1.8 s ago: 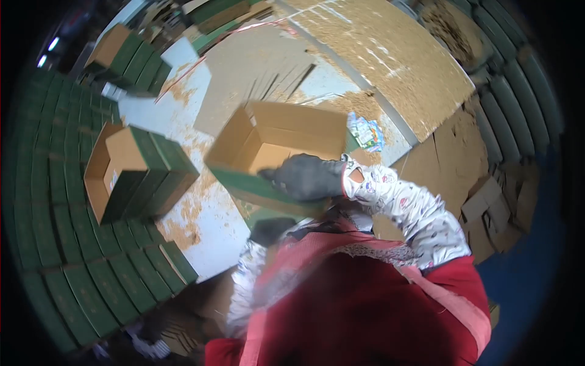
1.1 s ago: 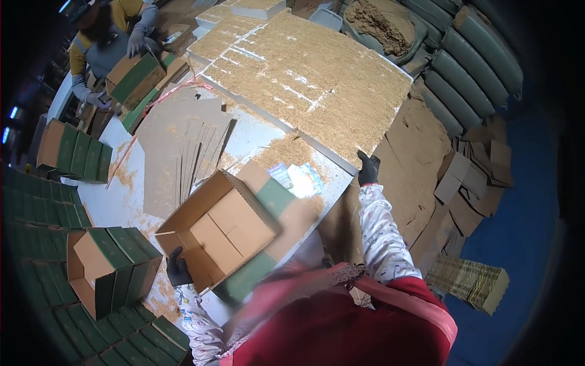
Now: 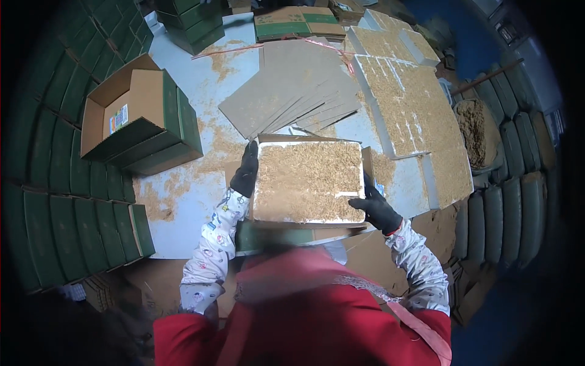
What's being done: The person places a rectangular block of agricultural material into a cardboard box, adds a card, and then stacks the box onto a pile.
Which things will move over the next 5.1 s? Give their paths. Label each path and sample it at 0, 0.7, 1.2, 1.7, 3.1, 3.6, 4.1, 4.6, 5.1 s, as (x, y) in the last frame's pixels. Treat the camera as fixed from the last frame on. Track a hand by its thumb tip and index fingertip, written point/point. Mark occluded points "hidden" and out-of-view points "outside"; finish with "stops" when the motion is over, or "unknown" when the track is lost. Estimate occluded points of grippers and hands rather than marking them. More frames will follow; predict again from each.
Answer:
green and brown cardboard box: (306, 186) (318, 190) (318, 190) (318, 190) (318, 190) (298, 187) (261, 81) (116, 92) (121, 92)
green and brown cardboard box: (288, 233) (288, 233) (288, 233) (288, 233) (288, 233) (288, 233) (288, 233) (288, 233) (292, 202)
brown cardboard sheet: (261, 105) (259, 104) (257, 103) (335, 162) (311, 188) (299, 188) (268, 80) (111, 88) hidden
small printed card: hidden (370, 177) (374, 186) (371, 185) (339, 173) hidden hidden hidden hidden
left hand: (252, 156)/(253, 141) (237, 120)/(225, 109) (220, 109)/(217, 108) (281, 205)/(289, 200) (279, 226)/(294, 208) (269, 208)/(247, 185) (123, 160)/(107, 155) (109, 154)/(112, 147) (212, 195)/(208, 191)
right hand: (355, 203)/(357, 169) (374, 186)/(379, 185) (382, 187)/(385, 185) (378, 185)/(381, 180) (350, 194)/(348, 194) (342, 172)/(352, 167) (309, 93)/(291, 96) (155, 68)/(149, 63) (358, 174)/(360, 169)

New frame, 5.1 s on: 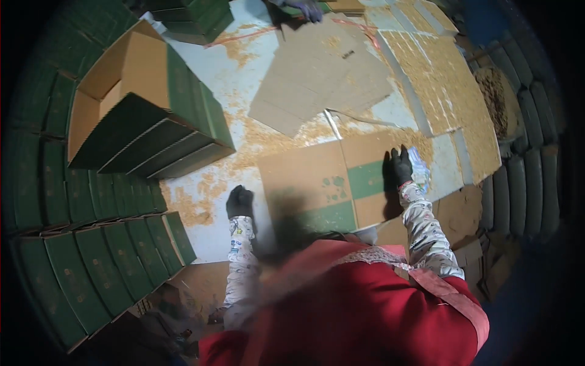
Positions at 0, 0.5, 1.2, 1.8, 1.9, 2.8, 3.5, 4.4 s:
green and brown cardboard box: (329, 188) (349, 196) (344, 189) (318, 182) (303, 177) (335, 166) (363, 176) (362, 170)
white foam tray of husks: (439, 105) (439, 105) (439, 105) (439, 105) (439, 105) (426, 103) (390, 102) (362, 165)
brown cardboard sheet: (283, 101) (283, 101) (283, 101) (283, 101) (283, 101) (283, 101) (277, 102) (269, 103)
left hand: (247, 192)/(242, 188) (313, 180)/(279, 167) (330, 218)/(325, 170) (279, 196)/(263, 170) (248, 191)/(246, 178) (279, 170)/(283, 162) (306, 132)/(309, 124) (259, 126)/(239, 118)
right hand: (392, 152)/(395, 147) (410, 191)/(390, 190) (379, 181)/(370, 161) (368, 165)/(369, 155) (343, 194)/(338, 182) (434, 124)/(434, 128) (426, 147)/(435, 121) (393, 172)/(393, 165)

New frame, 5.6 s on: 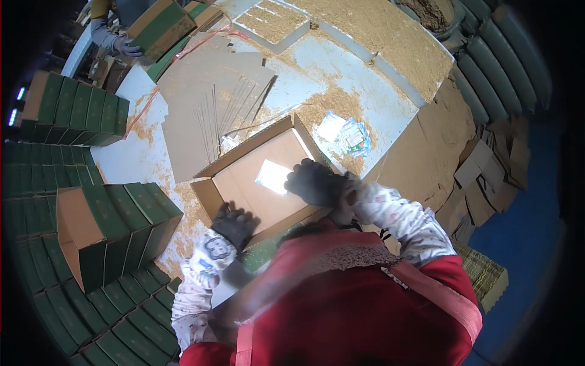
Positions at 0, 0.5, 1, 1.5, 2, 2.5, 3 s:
green and brown cardboard box: (265, 183) (264, 181) (128, 132) (59, 253) (65, 243) stops
green and brown cardboard box: (294, 174) (294, 174) (294, 174) (294, 174) (284, 187) (280, 175) (282, 169)
brown cardboard sheet: (261, 181) (266, 188) (134, 110) hidden hidden hidden hidden
small printed card: (273, 177) (268, 171) (143, 111) hidden hidden hidden hidden
left hand: (249, 229)/(256, 218) (248, 211)/(230, 198) (107, 273)/(100, 275) (103, 266)/(103, 267) (234, 235)/(231, 237) (213, 234)/(209, 241) (308, 229)/(287, 222)
right hand: (304, 190)/(295, 189) (299, 145)/(308, 136) (190, 99)/(187, 100) (69, 194)/(74, 177) (318, 148)/(320, 143) (342, 92)/(318, 104) (282, 160)/(246, 129)

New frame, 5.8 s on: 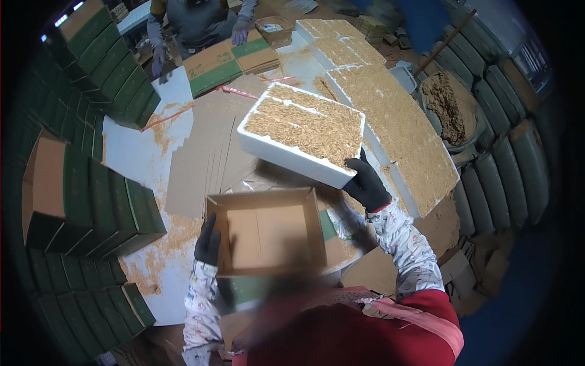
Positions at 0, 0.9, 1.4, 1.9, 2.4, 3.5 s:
green and brown cardboard box: (265, 233) (278, 234) stops
white foam tray of husks: (303, 130) (280, 232) (276, 232) (276, 232) (276, 232) hidden
brown cardboard sheet: (190, 183) (191, 177) (188, 175) (247, 175) (276, 223) (281, 230)
left hand: (218, 233)/(213, 217) (189, 193)/(172, 186) (178, 199)/(163, 199) (213, 229)/(210, 226) (257, 267)/(264, 263) (294, 254)/(311, 232)
right hand: (343, 176)/(345, 158) (320, 242)/(324, 226) (344, 215)/(353, 206) (343, 207)/(350, 198) (335, 219)/(345, 200) (337, 218)/(342, 204)

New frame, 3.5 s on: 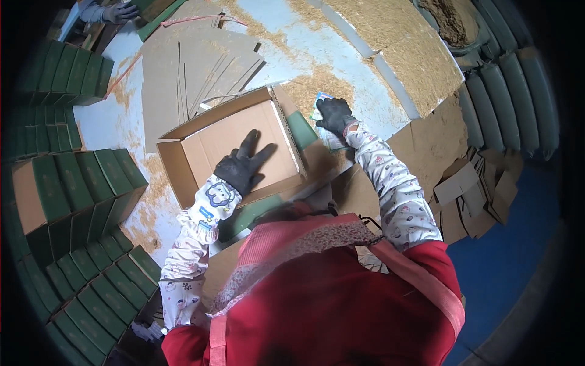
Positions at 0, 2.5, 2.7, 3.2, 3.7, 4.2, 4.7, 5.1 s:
green and brown cardboard box: (297, 156) (297, 156) (225, 180) (220, 188) (221, 226) (206, 213) (205, 220) (189, 189)
left hand: (261, 175)/(274, 145) (67, 240)/(65, 240) (166, 213)/(163, 210) (183, 201)/(184, 205) (249, 213)/(233, 203) (230, 234)/(194, 205) (199, 197)/(171, 177) (178, 202)/(187, 184)
right hand: (317, 124)/(321, 107) (90, 172)/(85, 153) (261, 122)/(270, 107) (288, 126)/(288, 127) (251, 227)/(241, 197) (257, 143)/(250, 134) (215, 124)/(214, 104) (227, 196)/(222, 179)

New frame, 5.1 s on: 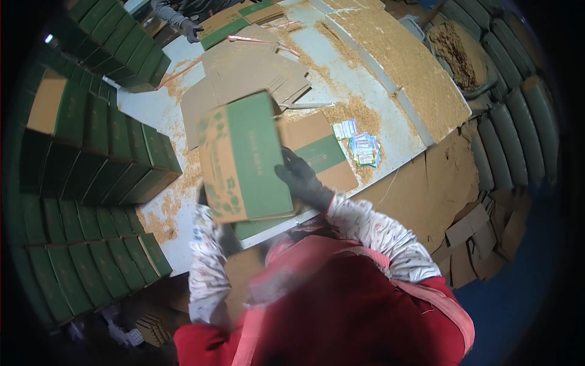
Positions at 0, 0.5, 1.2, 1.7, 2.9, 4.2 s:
green and brown cardboard box: (245, 157) (273, 156) (275, 157) (293, 184) (286, 158) (252, 137)
white foam tray of husks: (430, 112) (430, 112) (402, 116) (279, 134) (290, 160) hidden
brown cardboard sheet: (199, 112) (199, 112) (199, 112) (199, 112) (215, 85) (257, 132)
small printed card: (345, 130) (345, 130) hidden hidden (347, 118) (260, 137)
left hand: (223, 178)/(234, 168) (221, 171)/(226, 159) (222, 168)/(230, 158) (228, 140)/(233, 129) (196, 133)/(197, 121) (214, 175)/(216, 161)
right hand: (276, 173)/(273, 160) (395, 123)/(404, 114) (415, 168)/(418, 155) (339, 159)/(332, 120) (355, 121)/(357, 116) (301, 131)/(290, 129)

